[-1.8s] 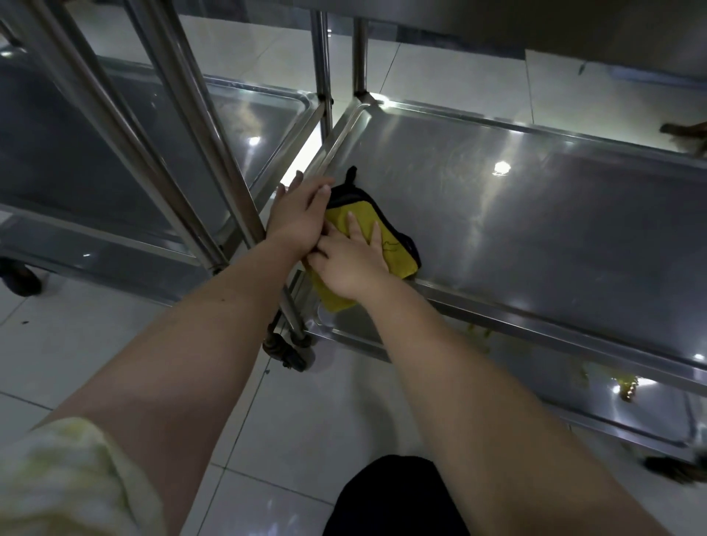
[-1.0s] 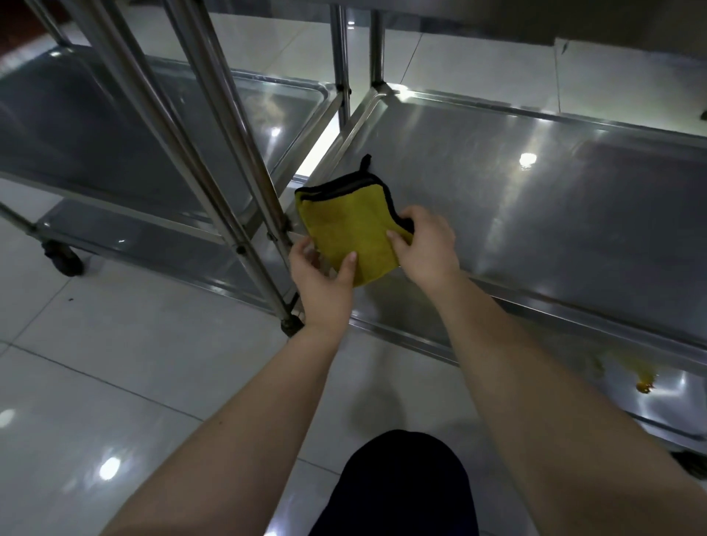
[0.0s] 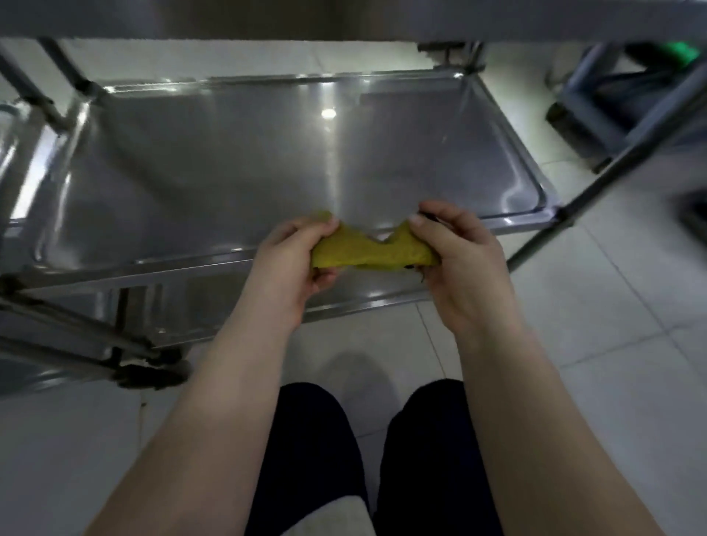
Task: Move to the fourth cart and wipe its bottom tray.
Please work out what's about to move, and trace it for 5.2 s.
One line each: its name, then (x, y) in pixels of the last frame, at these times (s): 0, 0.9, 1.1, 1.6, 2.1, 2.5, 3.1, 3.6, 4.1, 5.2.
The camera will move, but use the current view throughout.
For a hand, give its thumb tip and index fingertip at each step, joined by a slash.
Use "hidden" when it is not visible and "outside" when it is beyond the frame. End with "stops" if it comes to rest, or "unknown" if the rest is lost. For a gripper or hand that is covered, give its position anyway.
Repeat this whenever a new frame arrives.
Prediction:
yellow rag with black trim: (373, 250) (431, 260) (416, 268) (413, 266) (396, 256) (453, 252) (381, 266) (320, 274) (335, 274) (356, 237)
left hand: (337, 223)/(327, 224) (409, 254)/(400, 251) (394, 282)/(392, 270) (372, 273)/(370, 253) (365, 272)/(361, 248) (355, 268)/(347, 249) (291, 271)/(287, 253) stops
right hand: (409, 223)/(420, 206) (459, 259)/(463, 249) (440, 281)/(439, 265) (391, 268)/(393, 251) (373, 257)/(375, 239) (432, 251)/(440, 236) (361, 271)/(362, 252) (296, 280)/(295, 262) (310, 277)/(316, 258) (335, 240)/(340, 224)

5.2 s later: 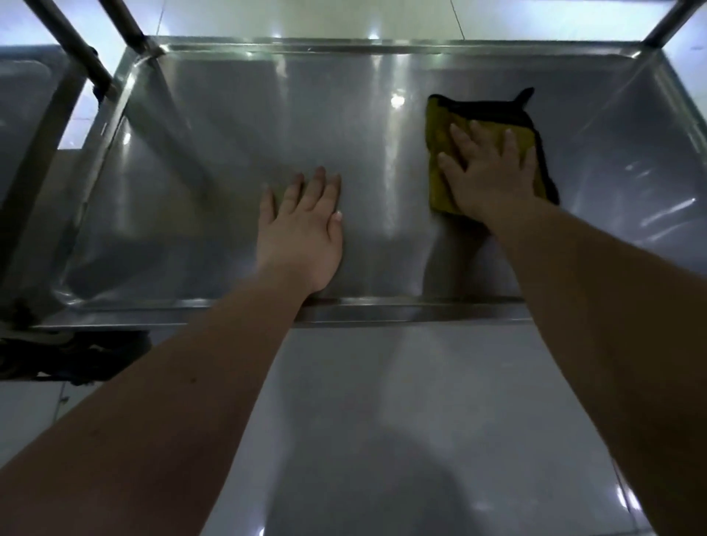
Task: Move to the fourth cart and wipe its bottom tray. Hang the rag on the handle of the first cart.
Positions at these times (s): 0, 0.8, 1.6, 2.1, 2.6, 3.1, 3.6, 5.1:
yellow rag with black trim: (488, 155) (588, 232) (271, 216) (343, 213) (253, 232) (130, 219) (156, 236) (404, 257)
left hand: (334, 210)/(332, 169) (335, 213)/(335, 174) (186, 203)/(181, 161) (204, 210)/(202, 173) (310, 218)/(305, 174) (195, 210)/(190, 175) (218, 228)/(216, 189) (364, 328)/(368, 290)
right hand: (442, 156)/(454, 126) (541, 227)/(558, 194) (214, 229)/(221, 190) (287, 217)/(306, 179) (322, 231)/(326, 198) (319, 236)/(324, 196) (325, 235)/(331, 197) (453, 341)/(425, 315)

